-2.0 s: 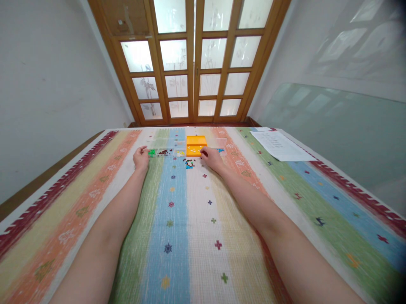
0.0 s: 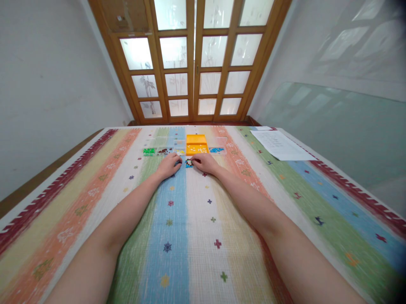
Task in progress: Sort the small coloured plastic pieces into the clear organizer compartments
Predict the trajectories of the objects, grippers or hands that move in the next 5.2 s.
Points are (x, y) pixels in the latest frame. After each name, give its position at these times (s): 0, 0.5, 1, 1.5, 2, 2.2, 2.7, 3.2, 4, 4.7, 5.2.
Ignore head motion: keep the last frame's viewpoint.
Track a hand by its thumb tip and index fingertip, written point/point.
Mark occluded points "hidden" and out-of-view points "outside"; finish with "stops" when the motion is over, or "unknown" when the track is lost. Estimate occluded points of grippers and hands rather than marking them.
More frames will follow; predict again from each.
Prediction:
small blue plastic piece: hidden hidden (191, 162) (216, 145) hidden hidden hidden hidden hidden hidden hidden
small dark brown plastic piece: hidden hidden hidden (179, 162) (179, 162) (179, 162) (179, 162) (178, 161) (167, 151) hidden hidden
small blue plastic piece: hidden hidden hidden hidden hidden hidden hidden hidden hidden (189, 163) (209, 146)
left hand: (180, 164)/(183, 164) (181, 165)/(184, 166) (179, 164)/(181, 164) (176, 159)/(177, 159) (164, 151)/(165, 152) (163, 150)/(163, 152) (172, 157)/(174, 157) (178, 162)/(181, 161) (167, 153)/(169, 151) (168, 155)/(171, 151) (182, 165)/(188, 161)
right hand: (194, 162)/(191, 163) (195, 168)/(192, 168) (193, 164)/(192, 166) (218, 145)/(216, 144) (199, 156)/(196, 156) (194, 162)/(191, 163) (194, 163)/(192, 164) (194, 162)/(192, 164) (194, 162)/(192, 164) (192, 167)/(191, 168) (210, 149)/(208, 149)

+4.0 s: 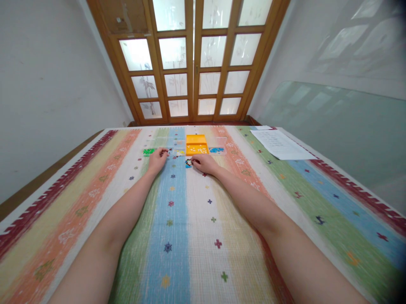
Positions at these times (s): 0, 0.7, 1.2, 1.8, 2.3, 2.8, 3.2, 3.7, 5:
small blue plastic piece: hidden (189, 163) (209, 147) (214, 145) hidden hidden hidden hidden hidden
left hand: (167, 153)/(169, 152) (168, 155)/(171, 151) (183, 165)/(189, 161) (182, 165)/(189, 161) (179, 163)/(182, 161) (178, 162)/(179, 163) (178, 163)/(180, 164) (166, 154)/(167, 152) (170, 157)/(174, 151)
right hand: (194, 162)/(192, 164) (192, 167)/(191, 168) (210, 149)/(208, 149) (215, 147)/(215, 147) (207, 150)/(206, 150) (204, 152)/(203, 152) (204, 152)/(202, 152) (203, 153)/(201, 153) (192, 167)/(188, 167)

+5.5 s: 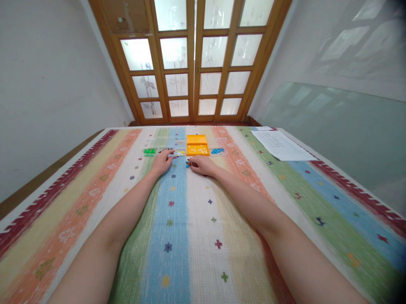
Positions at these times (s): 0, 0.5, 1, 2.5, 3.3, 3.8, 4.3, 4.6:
left hand: (171, 157)/(175, 152) (173, 158)/(177, 154) (183, 165)/(188, 162) (181, 164)/(185, 163) (178, 163)/(181, 164) stops
right hand: (192, 167)/(190, 167) (192, 165)/(189, 164) (192, 166)/(188, 165) (215, 147)/(213, 147) (224, 147)/(221, 146) (218, 150)/(218, 149) (219, 148)/(218, 149) (216, 148)/(214, 148)

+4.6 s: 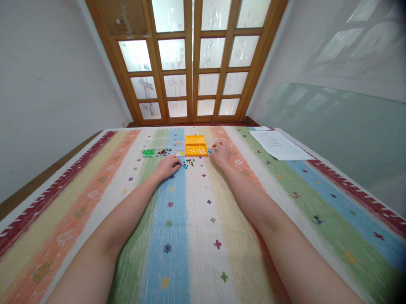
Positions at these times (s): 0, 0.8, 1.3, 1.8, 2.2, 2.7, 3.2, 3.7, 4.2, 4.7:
small green plastic piece: hidden hidden hidden (183, 165) (183, 165) (180, 162) (152, 150) hidden hidden hidden
left hand: (179, 166)/(181, 166) (159, 152)/(160, 149) (173, 160)/(175, 158) (182, 167)/(187, 166) (182, 168)/(185, 168) (180, 165)/(182, 165) (154, 151)/(154, 149) (150, 151)/(148, 146) (161, 154)/(163, 150) (171, 159)/(173, 156)
right hand: (214, 148)/(213, 149) (200, 154)/(198, 153) (194, 159)/(193, 160) (194, 161)/(192, 162) (194, 162)/(192, 163) (194, 162)/(192, 163) (195, 161)/(193, 163) (195, 161)/(193, 162) (190, 168)/(186, 168) (190, 170)/(187, 170)

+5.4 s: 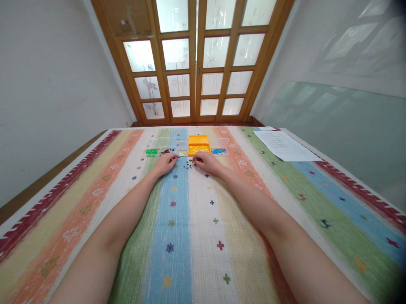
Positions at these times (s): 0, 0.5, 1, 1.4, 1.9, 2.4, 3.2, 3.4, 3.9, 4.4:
small blue plastic piece: (193, 159) (221, 146) hidden hidden hidden hidden hidden hidden hidden hidden
small green plastic piece: hidden hidden (185, 164) (184, 164) (177, 155) (160, 150) hidden hidden hidden hidden
left hand: (177, 160)/(180, 158) (182, 166)/(185, 164) (184, 167)/(186, 168) (183, 166)/(184, 167) (176, 158)/(178, 157) (160, 152)/(161, 149) (177, 160)/(180, 159) (182, 165)/(188, 161) (182, 164)/(187, 162) (180, 164)/(185, 163)
right hand: (197, 161)/(194, 162) (223, 146)/(220, 146) (214, 149)/(212, 149) (206, 153)/(203, 153) (206, 153)/(203, 153) (205, 153)/(203, 153) (202, 156)/(199, 156) (202, 156)/(199, 156) (197, 160)/(195, 160) (191, 168)/(191, 168)

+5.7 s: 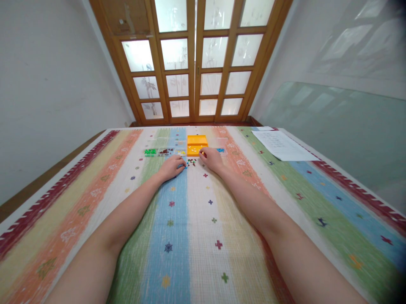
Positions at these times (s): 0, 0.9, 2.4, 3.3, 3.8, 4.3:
small blue plastic piece: hidden hidden (187, 163) (205, 147) (219, 146) hidden
left hand: (184, 167)/(187, 168) (164, 153)/(165, 154) (171, 157)/(173, 157) (187, 167)/(190, 167) (189, 170)/(194, 171) (189, 169)/(195, 168)
right hand: (201, 154)/(200, 155) (190, 167)/(187, 168) (190, 164)/(187, 164) (206, 149)/(205, 149) (221, 147)/(219, 147) (216, 147)/(214, 148)

